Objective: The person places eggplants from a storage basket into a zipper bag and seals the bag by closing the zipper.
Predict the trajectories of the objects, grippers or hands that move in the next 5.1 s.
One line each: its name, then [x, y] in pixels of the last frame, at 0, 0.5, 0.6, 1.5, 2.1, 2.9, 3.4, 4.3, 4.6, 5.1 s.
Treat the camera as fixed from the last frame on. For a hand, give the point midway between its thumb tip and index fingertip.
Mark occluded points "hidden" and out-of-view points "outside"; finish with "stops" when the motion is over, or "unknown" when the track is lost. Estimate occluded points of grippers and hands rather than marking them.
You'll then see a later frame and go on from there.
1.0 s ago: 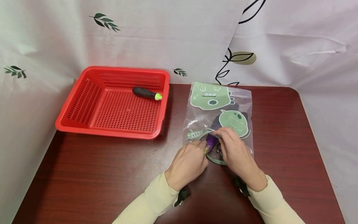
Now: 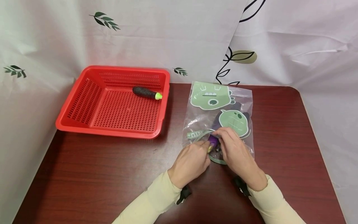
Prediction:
purple eggplant with yellowish stem: [216, 134] [216, 133] [216, 133] [218, 129] stops
left hand: [206, 150] [206, 150] [206, 150] [209, 146] [209, 144] [209, 144] [211, 145] [210, 151] [208, 148] [200, 143]

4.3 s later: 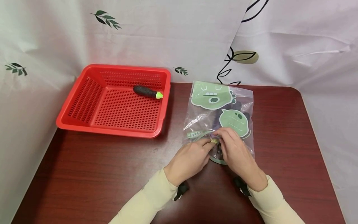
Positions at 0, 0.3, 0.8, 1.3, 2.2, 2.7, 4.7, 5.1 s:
left hand: [210, 151] [208, 148] [200, 142] [189, 135] [172, 119] [165, 111] [145, 91] [143, 92]

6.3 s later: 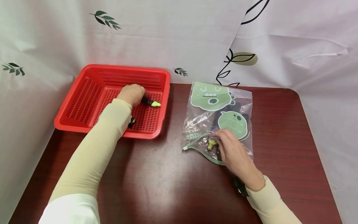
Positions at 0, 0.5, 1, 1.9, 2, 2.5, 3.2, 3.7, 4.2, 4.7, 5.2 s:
dark eggplant with bright green stem: [145, 100] [144, 100] [143, 97] [139, 92] [138, 91] [138, 91] [141, 97] [146, 103] [155, 108] [163, 115] [169, 120]
left hand: [137, 98] [136, 100] [136, 99] [129, 96] [129, 96] [129, 94] [134, 100] [140, 104] [151, 108] [162, 114] [169, 120]

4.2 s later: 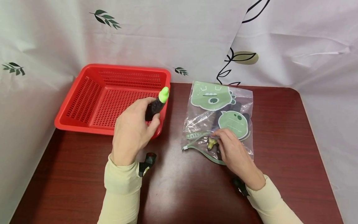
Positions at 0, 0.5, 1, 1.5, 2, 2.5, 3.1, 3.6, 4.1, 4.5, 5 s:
dark eggplant with bright green stem: [156, 108] [164, 114] [169, 120] [175, 124] [180, 129] [191, 137] [202, 147] [204, 146] stops
left hand: [152, 107] [162, 113] [169, 120] [176, 124] [182, 131] [189, 141] [202, 151] [205, 149] [205, 148] stops

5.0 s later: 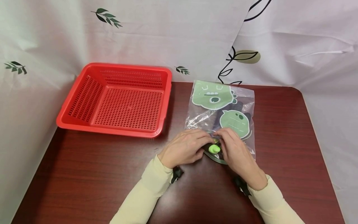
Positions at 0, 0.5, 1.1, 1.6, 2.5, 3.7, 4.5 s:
dark eggplant with bright green stem: [206, 144] [208, 144] [208, 144] [207, 143] [205, 138] [203, 133] [201, 129]
left hand: [206, 146] [209, 145] [210, 146] [208, 148] [214, 153] [211, 148] [209, 147]

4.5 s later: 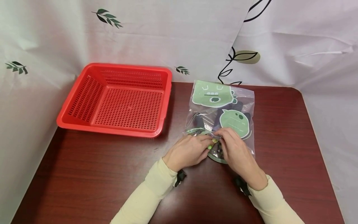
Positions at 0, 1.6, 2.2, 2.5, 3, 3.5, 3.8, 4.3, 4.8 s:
left hand: [209, 147] [201, 145] [200, 145] [199, 146] [198, 145] [198, 143] [194, 145] [183, 137] [186, 137]

